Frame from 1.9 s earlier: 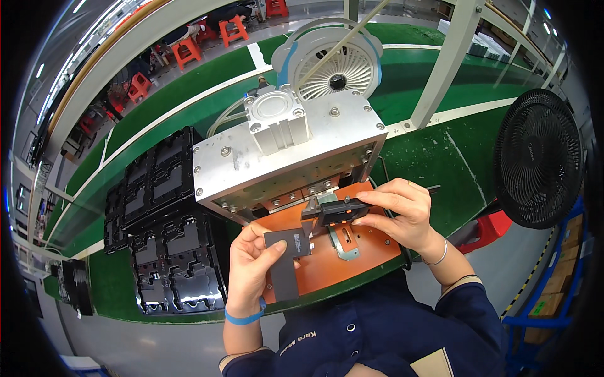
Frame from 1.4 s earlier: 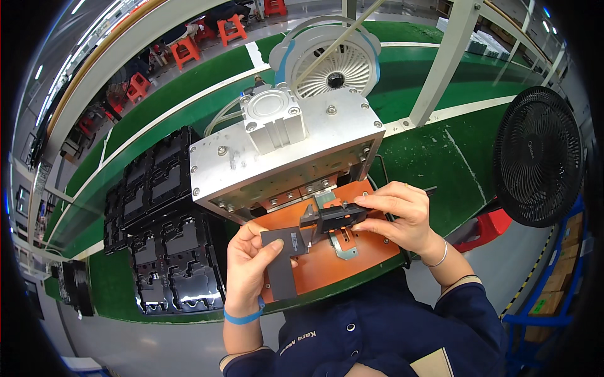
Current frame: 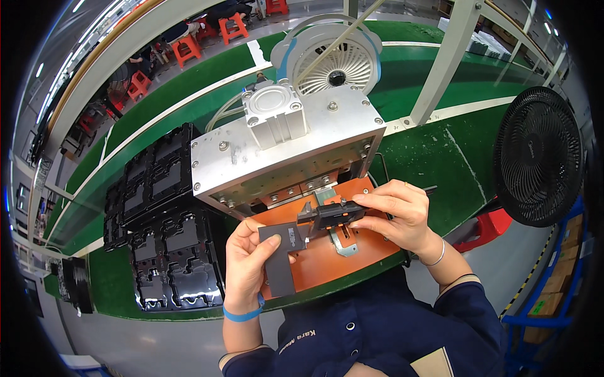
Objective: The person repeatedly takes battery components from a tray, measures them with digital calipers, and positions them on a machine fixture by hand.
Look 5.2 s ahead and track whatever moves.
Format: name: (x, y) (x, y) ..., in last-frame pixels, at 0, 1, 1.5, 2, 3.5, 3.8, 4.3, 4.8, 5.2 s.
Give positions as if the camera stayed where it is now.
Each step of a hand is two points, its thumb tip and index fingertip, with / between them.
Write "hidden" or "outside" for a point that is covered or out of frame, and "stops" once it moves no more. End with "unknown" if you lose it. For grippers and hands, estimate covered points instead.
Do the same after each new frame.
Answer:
digital calipers: (340, 213) (440, 162) (437, 165) (434, 169) stops
black L-shaped battery: (279, 253) (190, 272) (192, 285) stops
black L-shaped battery: (152, 288) (152, 288) (154, 288) (156, 288) (301, 256) (304, 257) (301, 229) (304, 215) (304, 216)
left hand: (273, 237)/(265, 234) (192, 282)/(190, 271) (159, 288)/(154, 279) (148, 274)/(140, 297) (294, 287)/(304, 269) (294, 288)/(306, 270) (290, 265)/(302, 244) (291, 250)/(302, 230) (293, 251)/(303, 231)
right hand: (352, 228)/(356, 197) (446, 180)/(449, 159) (437, 173)/(443, 161) (445, 165)/(448, 154) (324, 244)/(312, 229) (330, 244)/(315, 235) (348, 252)/(339, 233) (343, 262)/(331, 236) (346, 255)/(340, 234)

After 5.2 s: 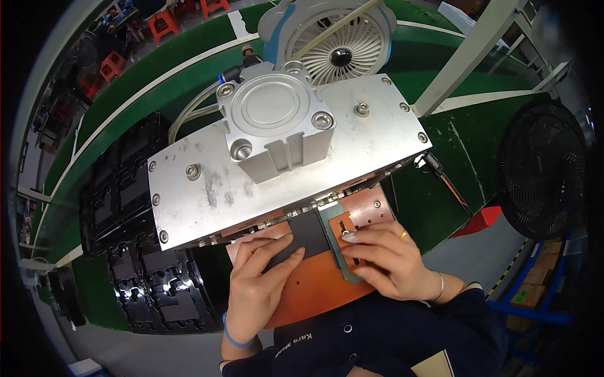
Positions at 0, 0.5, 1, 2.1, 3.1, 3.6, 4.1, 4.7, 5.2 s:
digital calipers: (440, 172) (440, 172) (440, 172) (440, 172) (451, 168) (359, 230) (356, 232) stops
black L-shaped battery: (305, 238) (305, 236) (304, 234) (315, 248) (274, 262) (278, 268) stops
left hand: (289, 268)/(301, 249) (289, 267)/(302, 247) (288, 268)/(302, 247) (288, 282)/(290, 255) (277, 252)/(270, 235) (284, 262)/(280, 246) stops
right hand: (351, 273)/(345, 252) (354, 262)/(355, 251) (333, 278)/(325, 250) (330, 260)/(326, 252) (454, 183)/(461, 166) (372, 232)/(378, 201) (368, 234)/(375, 203) (367, 235)/(374, 204) (366, 236)/(376, 209)

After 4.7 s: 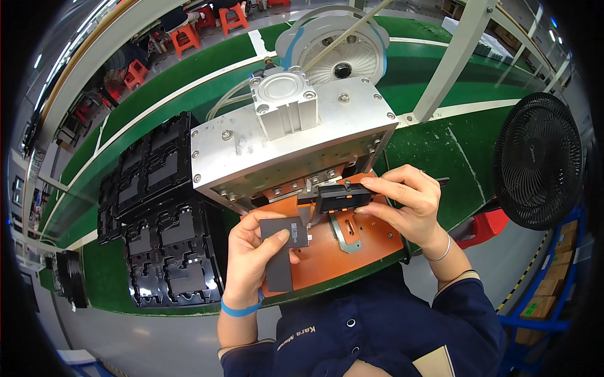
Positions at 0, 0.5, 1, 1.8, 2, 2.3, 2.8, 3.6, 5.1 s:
digital calipers: (344, 197) (346, 201) (345, 206) (440, 164) (454, 154) (445, 163) (438, 164) (435, 167) (436, 171)
black L-shaped battery: (189, 281) (189, 281) (189, 281) (189, 281) (189, 281) (189, 281) (189, 281) (161, 229) (162, 169)
black L-shaped battery: (280, 247) (281, 246) (280, 246) (170, 281) (152, 286) (153, 283) (154, 280) (110, 243) (127, 189)
black plastic battery tray: (168, 254) (168, 254) (168, 254) (168, 254) (168, 254) (168, 254) (175, 253) (136, 209) (151, 163)
left hand: (285, 233)/(283, 219) (284, 232)/(282, 218) (283, 232)/(282, 218) (166, 267)/(160, 252) (146, 288)/(140, 275) (157, 289)/(152, 273) (132, 277)/(127, 278) (88, 235)/(87, 222) (176, 247)/(160, 264)
right hand: (360, 211)/(363, 179) (360, 213)/(364, 183) (360, 219)/(363, 189) (438, 188)/(447, 161) (455, 170)/(460, 154) (442, 173)/(449, 161) (438, 172)/(444, 160) (433, 177)/(435, 168) (447, 179)/(447, 175)

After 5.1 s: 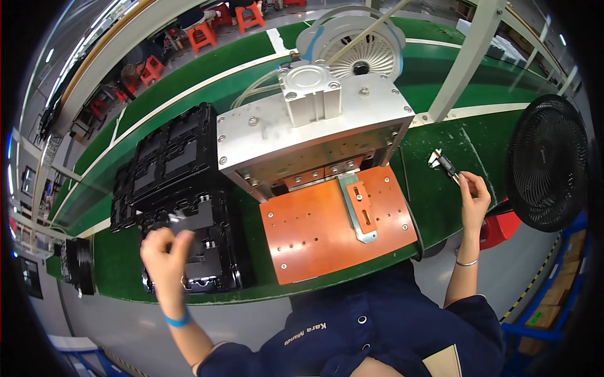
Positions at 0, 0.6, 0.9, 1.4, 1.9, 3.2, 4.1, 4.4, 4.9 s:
black L-shaped battery: (181, 236) (328, 226) (326, 229) (327, 227) (328, 228) (324, 203) (325, 201) (323, 202) (314, 226)
left hand: (192, 233)/(175, 250) (319, 258)/(318, 236) (310, 261)/(320, 242) (306, 264)/(322, 244) (305, 263)/(322, 243) (305, 238)/(318, 217) (305, 240)/(320, 217) (302, 239)/(321, 218) (296, 251)/(287, 218)
right hand: (459, 177)/(460, 174) (343, 218)/(334, 207) (340, 223)/(330, 211) (344, 216)/(332, 203) (358, 212)/(344, 198) (366, 239)/(364, 215) (348, 242)/(343, 216) (352, 233)/(345, 209) (328, 225)/(329, 227)

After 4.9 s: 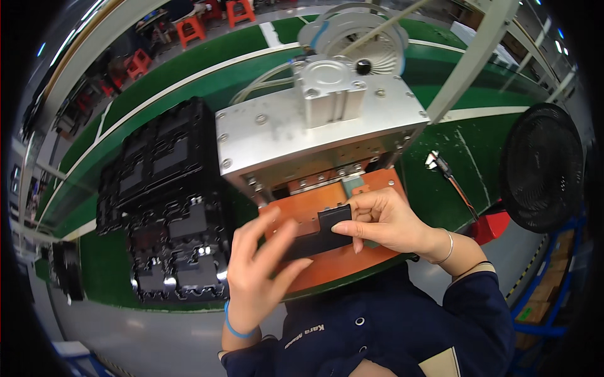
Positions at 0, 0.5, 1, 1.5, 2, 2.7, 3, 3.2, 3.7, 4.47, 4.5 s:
black L-shaped battery: (326, 235) (137, 230) (141, 233) (146, 236) stops
black L-shaped battery: (191, 222) (191, 222) (192, 220) (213, 243) (329, 238) (329, 237) (331, 221) (329, 216) stops
left hand: (301, 258)/(293, 224) (130, 233)/(131, 228) (181, 229)/(173, 217) (211, 253)/(207, 253) (317, 269)/(314, 243) (304, 270)/(324, 245) (308, 255)/(326, 230) (309, 249)/(326, 223) (308, 246)/(322, 223) (312, 243)/(322, 220) (313, 242)/(322, 219)
right hand: (336, 231)/(336, 232) (349, 262)/(336, 246) (353, 256)/(344, 247) (375, 230)/(370, 219) (346, 233)/(336, 220) (366, 241)/(360, 221) (365, 251)/(356, 228) (363, 253)/(352, 226) (358, 263)/(349, 228) (352, 259)/(348, 225) (352, 259)/(348, 224)

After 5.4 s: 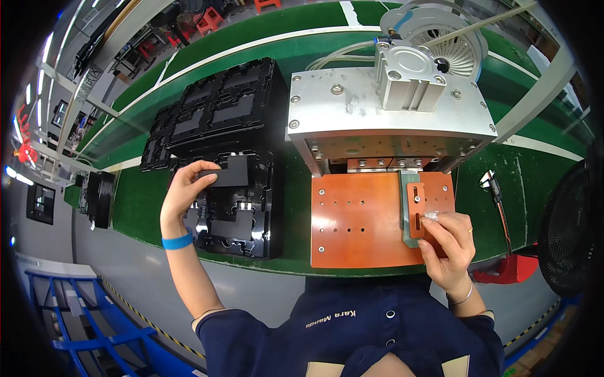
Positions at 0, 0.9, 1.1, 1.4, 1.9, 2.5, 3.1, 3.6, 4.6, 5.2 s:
black L-shaped battery: (234, 227) (234, 227) (234, 227) (234, 227) (234, 227) (234, 227) (234, 227) (234, 227) (370, 226) (373, 231)
right hand: (419, 241)/(425, 220) (426, 225)/(427, 213) (426, 224)/(428, 210) (427, 223)/(428, 210) (421, 221)/(421, 208) (409, 233)/(414, 219) (412, 228)/(416, 218) (422, 228)/(425, 216) (413, 225)/(413, 217) (390, 220)/(385, 199)

